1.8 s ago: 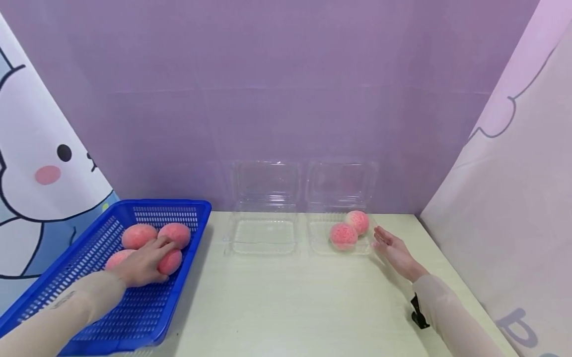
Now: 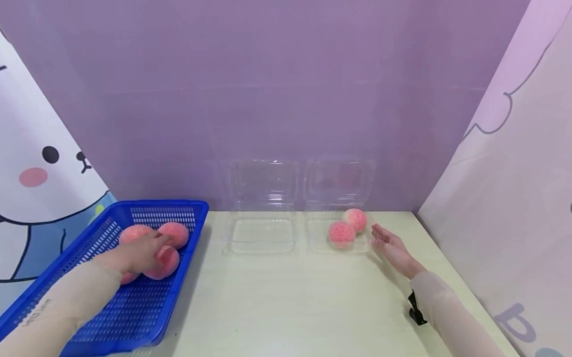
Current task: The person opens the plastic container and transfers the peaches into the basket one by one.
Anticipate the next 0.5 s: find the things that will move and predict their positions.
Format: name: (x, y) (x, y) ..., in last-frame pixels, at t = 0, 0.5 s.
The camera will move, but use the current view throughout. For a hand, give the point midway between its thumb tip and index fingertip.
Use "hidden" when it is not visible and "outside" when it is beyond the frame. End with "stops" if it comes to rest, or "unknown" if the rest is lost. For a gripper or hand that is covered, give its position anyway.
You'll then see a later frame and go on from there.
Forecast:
left hand: (169, 251) (205, 231)

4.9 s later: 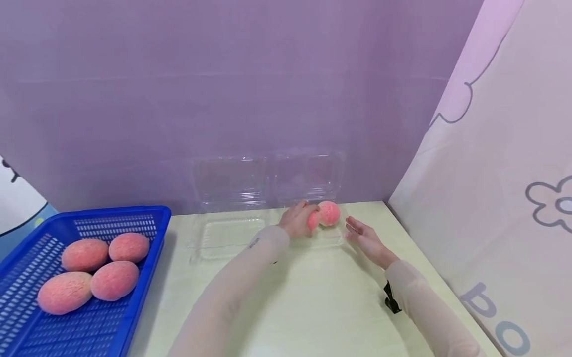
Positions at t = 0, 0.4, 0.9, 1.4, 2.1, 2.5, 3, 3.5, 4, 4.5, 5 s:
pink peach: (310, 220) (308, 221) (299, 233) (274, 248) (227, 256) (192, 262) (140, 277) (109, 286) (73, 297) (55, 316) (55, 331)
left hand: (314, 222) (312, 223) (302, 236) (278, 251) (234, 255) (202, 259) (155, 272) (124, 277) (94, 288) (75, 306) (77, 314)

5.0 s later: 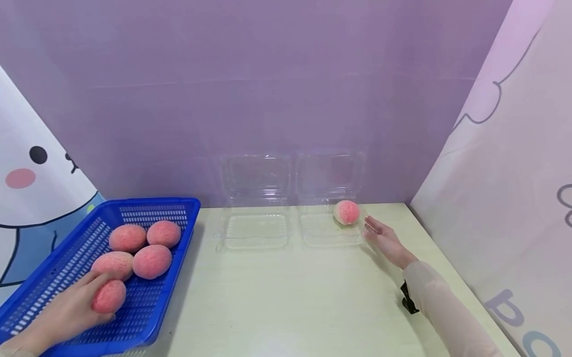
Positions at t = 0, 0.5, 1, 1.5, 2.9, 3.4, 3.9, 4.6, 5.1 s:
pink peach: (106, 297) (108, 304) (112, 303) (107, 304) (99, 311) (92, 315) stops
left hand: (121, 288) (120, 302) (123, 303) (115, 301) (108, 307) (135, 282) (207, 260) (283, 240) (316, 226)

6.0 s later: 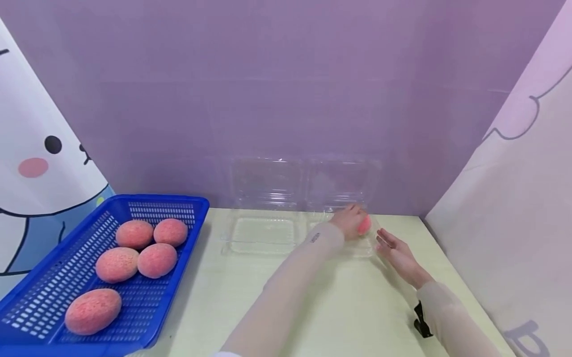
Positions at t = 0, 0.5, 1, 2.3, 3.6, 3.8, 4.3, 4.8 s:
pink peach: (360, 223) (362, 225) (363, 227) (364, 228) (329, 236) (321, 240) (301, 243) (273, 251)
left hand: (365, 223) (369, 224) (367, 228) (369, 233) (334, 240) (326, 243) (305, 248) (279, 255)

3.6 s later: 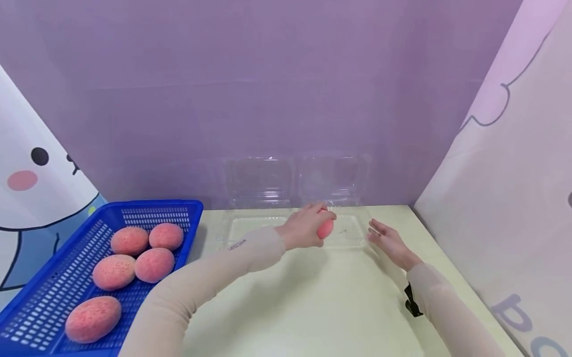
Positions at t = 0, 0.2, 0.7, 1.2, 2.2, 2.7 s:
pink peach: (323, 227) (316, 231) (297, 236) (271, 245) (215, 247) (174, 256)
left hand: (327, 231) (320, 234) (301, 240) (277, 249) (223, 248) (181, 256)

